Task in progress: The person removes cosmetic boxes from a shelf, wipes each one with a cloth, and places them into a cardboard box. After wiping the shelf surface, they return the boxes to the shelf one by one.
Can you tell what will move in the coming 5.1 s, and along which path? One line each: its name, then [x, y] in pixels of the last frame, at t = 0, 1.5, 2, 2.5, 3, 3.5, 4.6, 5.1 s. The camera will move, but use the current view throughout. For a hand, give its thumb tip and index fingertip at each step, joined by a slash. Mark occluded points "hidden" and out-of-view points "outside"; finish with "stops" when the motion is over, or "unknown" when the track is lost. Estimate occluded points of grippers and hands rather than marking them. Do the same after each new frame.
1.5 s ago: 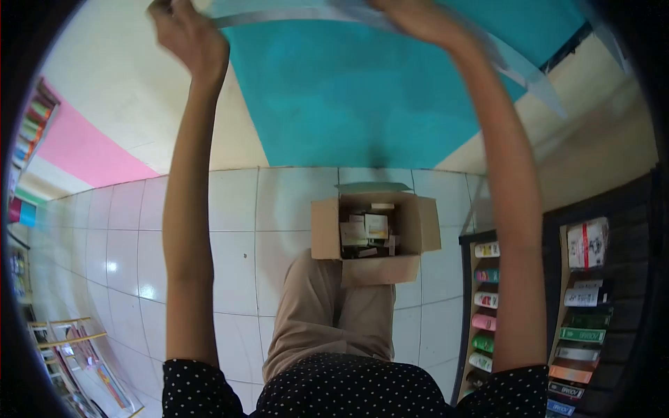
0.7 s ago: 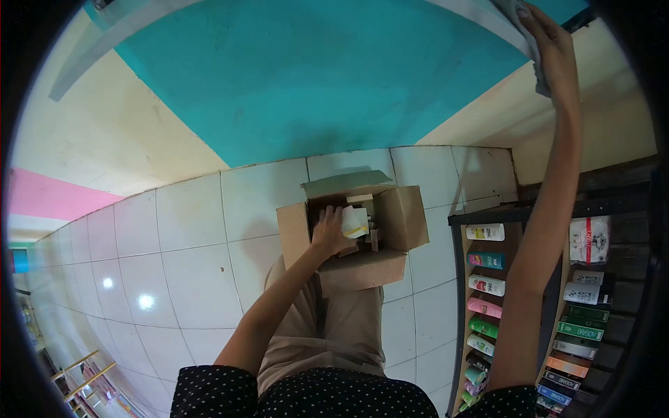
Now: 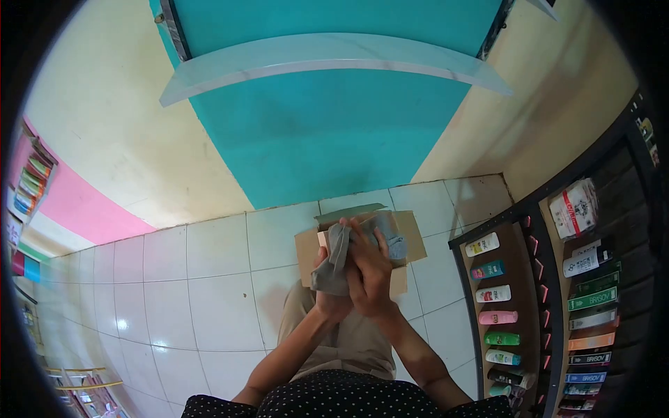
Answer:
gray cloth: [350, 254] [368, 263] [375, 267] [378, 266] [378, 269] [384, 267] stops
cream cosmetic box with gold stripe: [323, 240] [163, 57] [184, 43] [185, 45] [185, 43] stops
left hand: [313, 248]/[348, 230] [183, 72]/[181, 51] [188, 49]/[186, 37] [187, 52]/[184, 38] [186, 51]/[181, 43] [186, 54]/[181, 45] [186, 58]/[181, 51] [184, 58]/[180, 55]
right hand: [351, 265]/[341, 244] [369, 250]/[375, 228] [379, 251]/[384, 233] [380, 252]/[385, 235] [380, 253]/[384, 237] [388, 251]/[390, 238] stops

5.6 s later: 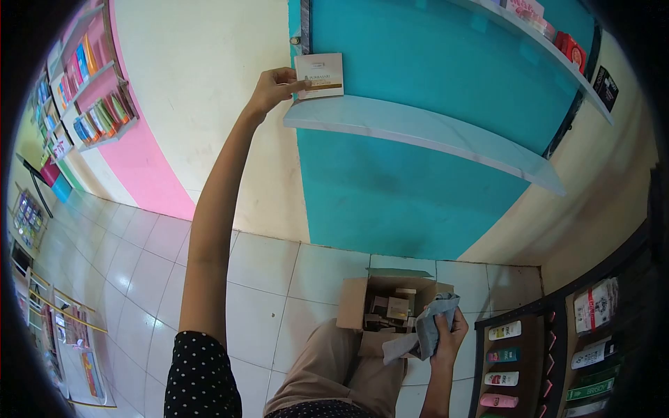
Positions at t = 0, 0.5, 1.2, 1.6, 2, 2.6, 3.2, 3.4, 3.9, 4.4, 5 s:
gray cloth: [429, 327] [437, 333] [446, 365] [440, 345] [423, 344] [439, 333] [440, 347] [441, 344] stops
cream cosmetic box with gold stripe: [319, 75] [330, 58] stops
cream cosmetic box with gold stripe: [397, 308] [397, 308] [397, 308] [402, 301] [404, 295] [410, 276] [336, 82] [334, 82] [333, 81] [334, 82] [327, 82]
left hand: [310, 84]/[302, 82] [237, 112]/[225, 108] [387, 318]/[391, 298] [398, 316]/[396, 293] [408, 364]/[415, 333] [394, 282]/[391, 255] [322, 85]/[313, 72] [319, 85]/[310, 70] [321, 88]/[309, 74] [319, 91]/[309, 81] [314, 89]/[302, 81]
right hand: [434, 315]/[439, 303] [449, 320]/[451, 306] [449, 350]/[445, 336] [459, 341]/[446, 327] [419, 345]/[430, 332] [442, 330]/[447, 319] [449, 339]/[457, 327] stops

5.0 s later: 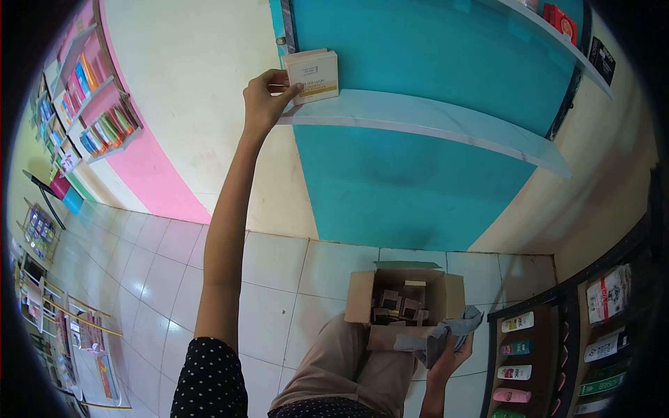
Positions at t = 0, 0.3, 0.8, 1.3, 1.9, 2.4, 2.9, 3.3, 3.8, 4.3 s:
gray cloth: [446, 332] [447, 333] [445, 334] [446, 334] [447, 335] [447, 335] [447, 335] [447, 334] [456, 353] [444, 354]
left hand: [300, 86]/[290, 79] [299, 88]/[289, 82] [295, 84]/[286, 82] [303, 85]/[293, 82] [300, 85]/[291, 80] [299, 84]/[290, 83] [299, 86]/[289, 80] [294, 88]/[282, 81] [381, 294]/[383, 286] [401, 317]/[407, 295]
right hand: [451, 332]/[460, 318] [452, 331]/[459, 318] [452, 331]/[462, 317] [451, 332]/[463, 316] [452, 332]/[464, 317] [452, 333]/[465, 317] [453, 332]/[465, 317] [453, 332]/[465, 317] [473, 340]/[452, 329] [441, 347]/[438, 342]

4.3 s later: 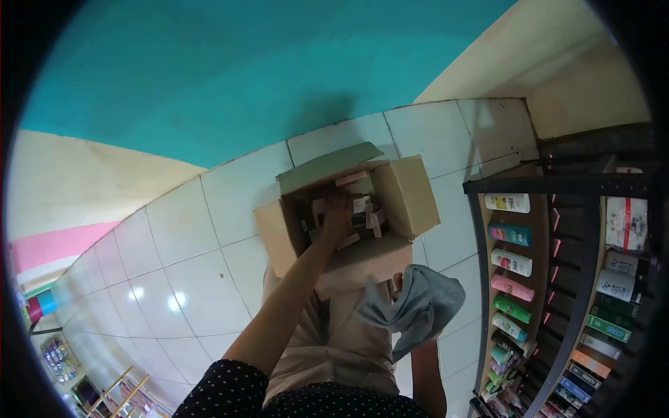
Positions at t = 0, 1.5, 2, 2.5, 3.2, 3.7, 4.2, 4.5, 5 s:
gray cloth: [421, 303] [428, 360] [440, 362] [438, 357] [459, 347] [449, 313] [434, 301] [417, 317] [474, 385]
pink and black Pixy box: [361, 210] [412, 385] hidden hidden hidden hidden hidden hidden hidden
pink and black Pixy box: [376, 223] [376, 223] [376, 223] [376, 223] [376, 223] [376, 223] [386, 227] [400, 297] outside
left hand: [350, 225]/[347, 194] [392, 399]/[392, 387] unknown
right hand: [415, 294]/[409, 282] [441, 354]/[433, 342] [466, 351]/[452, 342] [463, 347]/[450, 337] [488, 325]/[470, 321] [467, 291]/[441, 273] [456, 295]/[432, 264] [404, 316]/[424, 290] [500, 370]/[556, 342]

